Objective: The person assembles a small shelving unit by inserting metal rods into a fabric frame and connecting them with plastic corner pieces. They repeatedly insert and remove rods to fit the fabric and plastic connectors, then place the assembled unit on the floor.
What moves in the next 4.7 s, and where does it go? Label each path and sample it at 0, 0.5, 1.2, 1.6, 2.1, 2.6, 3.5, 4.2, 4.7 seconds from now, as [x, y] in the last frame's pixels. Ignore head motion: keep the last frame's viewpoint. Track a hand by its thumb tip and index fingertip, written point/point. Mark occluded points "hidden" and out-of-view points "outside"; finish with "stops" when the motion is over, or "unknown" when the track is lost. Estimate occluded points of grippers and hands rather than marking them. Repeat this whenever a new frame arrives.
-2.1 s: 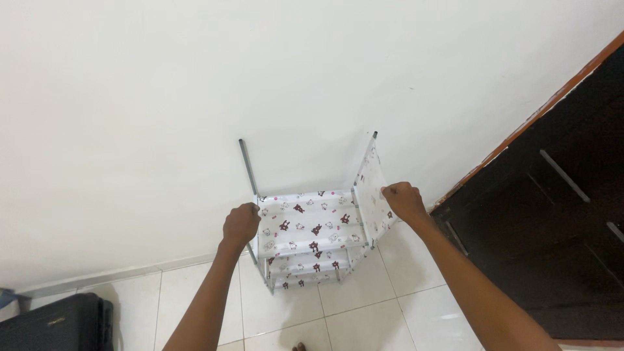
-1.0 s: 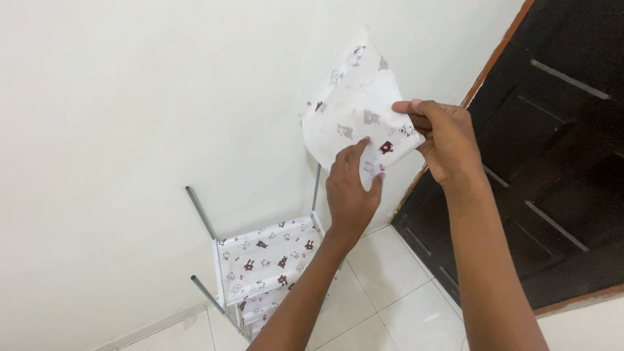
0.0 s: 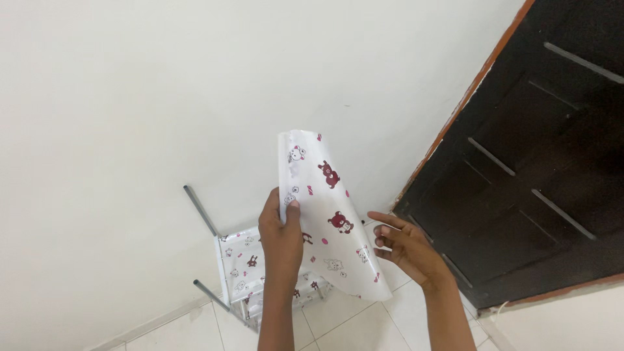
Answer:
white bear-print fabric panel: [327, 210] [468, 253] outside outside hidden hidden hidden outside outside
left hand: [294, 202]/[297, 189] [476, 233]/[491, 222] outside outside unknown
right hand: [380, 226]/[367, 216] [456, 250]/[435, 232] outside unknown

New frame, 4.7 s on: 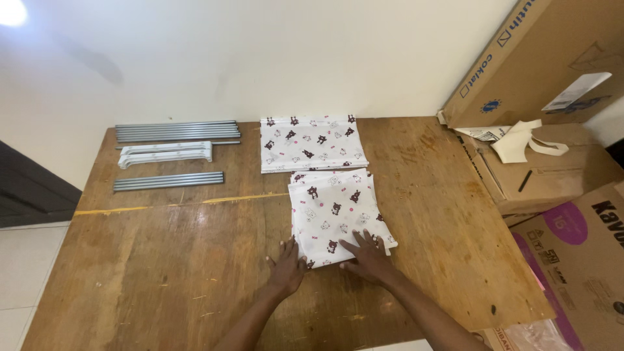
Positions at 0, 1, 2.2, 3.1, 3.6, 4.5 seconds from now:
white bear-print fabric panel: [337, 217] [340, 211] [316, 249] hidden hidden hidden
left hand: [304, 257]/[294, 240] [302, 257]/[297, 237] [186, 176]/[116, 148] unknown
right hand: [344, 267]/[343, 242] [355, 257]/[349, 239] [274, 146]/[282, 113] outside unknown

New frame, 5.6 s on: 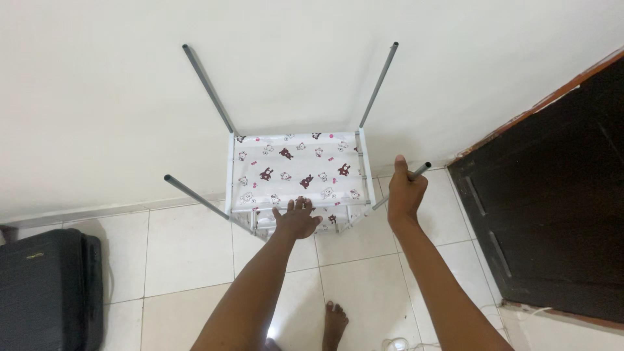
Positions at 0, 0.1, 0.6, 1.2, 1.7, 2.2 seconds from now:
gray metal rod: [402, 186] [402, 185] [405, 182] [448, 191] [499, 237] outside
left hand: [320, 219]/[308, 200] [319, 219]/[307, 198] [319, 215]/[307, 197] [306, 191]/[323, 190] [298, 248]/[289, 204] unknown
right hand: [399, 158]/[403, 188] [397, 158]/[404, 184] [395, 158]/[405, 181] [539, 153]/[517, 195] outside unknown

